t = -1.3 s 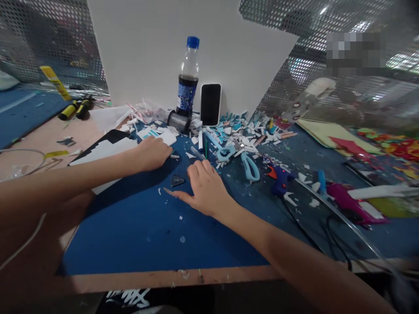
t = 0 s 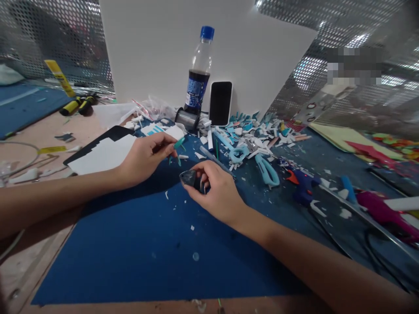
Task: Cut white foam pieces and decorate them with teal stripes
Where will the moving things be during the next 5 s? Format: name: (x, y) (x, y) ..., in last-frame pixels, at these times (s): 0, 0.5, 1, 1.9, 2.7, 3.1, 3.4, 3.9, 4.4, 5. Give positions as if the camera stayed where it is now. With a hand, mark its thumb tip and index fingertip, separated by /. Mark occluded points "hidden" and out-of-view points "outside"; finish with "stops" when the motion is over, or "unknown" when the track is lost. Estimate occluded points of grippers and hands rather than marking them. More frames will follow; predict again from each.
teal strip: (179, 143) (179, 146) (190, 170) (193, 176) (194, 195) (193, 186) (193, 186) (191, 188) (190, 192) (190, 185)
left hand: (175, 144)/(176, 148) (171, 148)/(164, 156) (179, 166)/(176, 176) (181, 170)/(175, 181) (190, 190)/(183, 176) (190, 182)/(180, 184) (190, 183)/(180, 185) (190, 184)/(177, 189) (188, 187)/(175, 193) (186, 184)/(185, 185)
right hand: (187, 182)/(192, 174) (189, 181)/(197, 175) (190, 188)/(202, 184) (188, 188)/(204, 186) (190, 191)/(202, 186) (191, 185)/(201, 184) (192, 182)/(201, 188) (190, 187)/(196, 192) (189, 193)/(193, 198) (194, 184)/(202, 186)

